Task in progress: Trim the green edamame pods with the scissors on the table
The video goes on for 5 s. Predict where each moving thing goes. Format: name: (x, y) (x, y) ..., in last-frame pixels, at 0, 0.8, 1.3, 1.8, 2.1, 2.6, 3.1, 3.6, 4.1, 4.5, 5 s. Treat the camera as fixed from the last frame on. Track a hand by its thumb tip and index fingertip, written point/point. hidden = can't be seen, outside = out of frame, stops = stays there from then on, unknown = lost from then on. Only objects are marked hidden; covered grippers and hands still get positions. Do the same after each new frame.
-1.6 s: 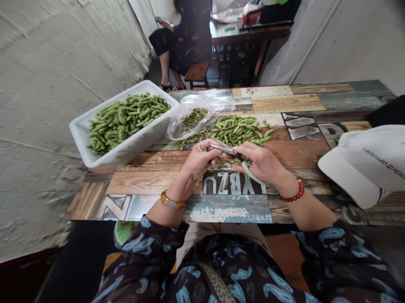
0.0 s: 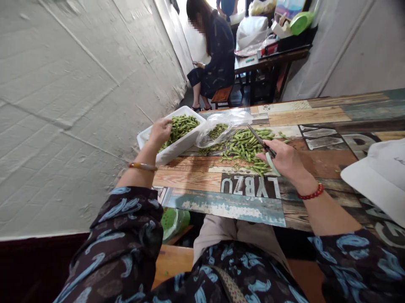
scissors with pale green handles: (265, 147) (261, 153) (265, 153) (269, 146) (284, 140) (282, 139) (273, 142) (262, 150) (263, 152) (259, 154) (254, 158)
handful of green edamame pods: hidden hidden hidden hidden hidden (251, 159) (241, 149) (239, 151) (232, 151) (239, 149) (237, 154)
left hand: (172, 126)/(175, 121) (178, 133)/(175, 128) (190, 122)/(184, 116) (181, 128)/(180, 121) (235, 152)/(237, 146) (255, 163)/(257, 163) (242, 150)/(240, 148) (242, 151)/(241, 150) (239, 150)/(238, 152) (241, 149)/(241, 147) (243, 150)/(242, 154)
right hand: (257, 154)/(260, 144) (256, 158)/(255, 148) (258, 156)/(258, 147) (261, 151)/(262, 143) (272, 141)/(273, 135) (270, 140)/(270, 134) (261, 149)/(263, 138) (254, 156)/(255, 144) (252, 160)/(253, 145) (250, 164)/(250, 150) (248, 169)/(247, 154)

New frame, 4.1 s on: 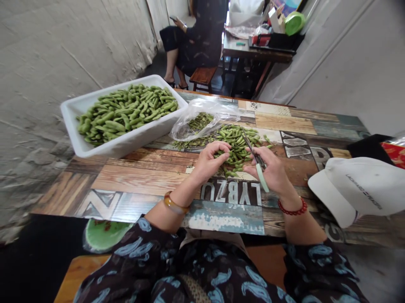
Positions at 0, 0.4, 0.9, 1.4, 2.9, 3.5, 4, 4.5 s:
scissors with pale green handles: (256, 160) (249, 161) (244, 165) (246, 166) (242, 162) (242, 162) (245, 162) (251, 158)
handful of green edamame pods: (221, 153) (230, 153) (228, 159) (229, 157) (226, 161) (226, 158) (226, 158) (212, 152)
left hand: (230, 154)/(228, 155) (234, 155)/(231, 150) (236, 156)/(232, 159) (234, 158)/(227, 160) (236, 157)/(233, 157) (235, 157)/(233, 155) (232, 154)/(228, 155) (219, 154)/(218, 154)
right hand: (242, 168)/(245, 150) (239, 171)/(240, 154) (235, 176)/(236, 159) (237, 174)/(236, 160) (236, 175)/(236, 157) (236, 175)/(236, 155) (238, 171)/(238, 156) (242, 166)/(243, 151)

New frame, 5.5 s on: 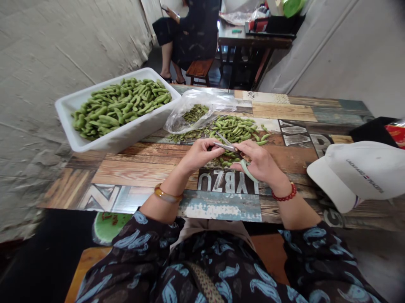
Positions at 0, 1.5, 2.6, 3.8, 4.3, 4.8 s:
scissors with pale green handles: (238, 153) (241, 152) (235, 153) (235, 152) (244, 146) (243, 148)
handful of green edamame pods: hidden (214, 144) (218, 149) (217, 149) (197, 142) (213, 154)
right hand: (231, 167)/(229, 147) (232, 163)/(234, 147) (229, 166)/(228, 148) (228, 164)/(229, 147) (234, 156)/(236, 141) (235, 156)/(236, 142)

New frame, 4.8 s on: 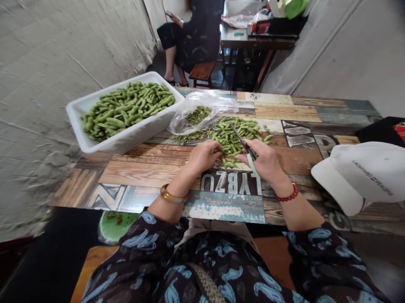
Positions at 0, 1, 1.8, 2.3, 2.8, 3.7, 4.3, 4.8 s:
scissors with pale green handles: (246, 148) (239, 154) (240, 151) (244, 148) (246, 148) (238, 153) stops
handful of green edamame pods: (216, 154) (221, 147) (217, 144) (203, 139) (202, 150) (213, 147) stops
left hand: (220, 153)/(221, 153) (229, 149)/(227, 153) (223, 144)/(218, 143) (206, 133)/(203, 135) (205, 153)/(209, 151) (222, 147)/(223, 147) (227, 151)/(225, 150) (228, 151)/(226, 151)
right hand: (237, 156)/(239, 142) (232, 166)/(231, 151) (231, 165)/(233, 145) (234, 160)/(236, 144) (237, 157)/(238, 142) (232, 166)/(231, 148) (231, 167)/(230, 149) (230, 167)/(230, 151)

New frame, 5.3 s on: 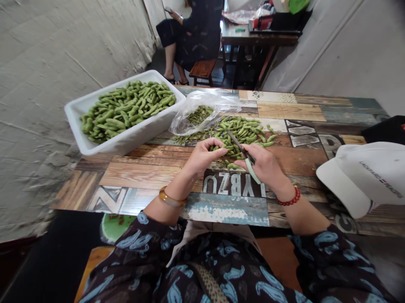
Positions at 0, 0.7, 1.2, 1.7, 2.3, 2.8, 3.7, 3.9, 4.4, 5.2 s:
handful of green edamame pods: (216, 148) (217, 149) (219, 153) (216, 147) (192, 139) (204, 147) (212, 146) (213, 146) (212, 144) (213, 150)
left hand: (229, 151)/(222, 150) (227, 148)/(219, 150) (230, 150)/(221, 153) (226, 145)/(221, 151) (197, 130)/(192, 133) (209, 148)/(207, 148) (222, 144)/(216, 147) (227, 148)/(220, 151) (222, 144)/(220, 144) (228, 152)/(224, 155)

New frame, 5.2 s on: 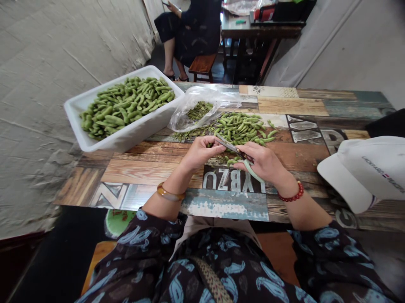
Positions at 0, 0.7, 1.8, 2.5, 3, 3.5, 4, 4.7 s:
scissors with pale green handles: (240, 154) (247, 147) (245, 151) (249, 143) (254, 143) (250, 143) (245, 149) (241, 151)
handful of green edamame pods: (213, 146) (213, 145) (215, 148) (227, 155) (216, 148) (216, 152) (212, 141) (214, 143)
left hand: (227, 148)/(224, 151) (223, 141)/(217, 141) (224, 141)/(220, 142) (234, 158)/(231, 158) (220, 145)/(221, 147) (217, 155)/(225, 154) (224, 142)/(217, 144) (226, 146)/(220, 150)
right hand: (234, 166)/(233, 150) (237, 157)/(240, 145) (237, 160)/(238, 145) (240, 154)/(242, 139) (243, 151)/(246, 137) (241, 154)/(243, 139) (238, 161)/(238, 143) (237, 162)/(235, 146)

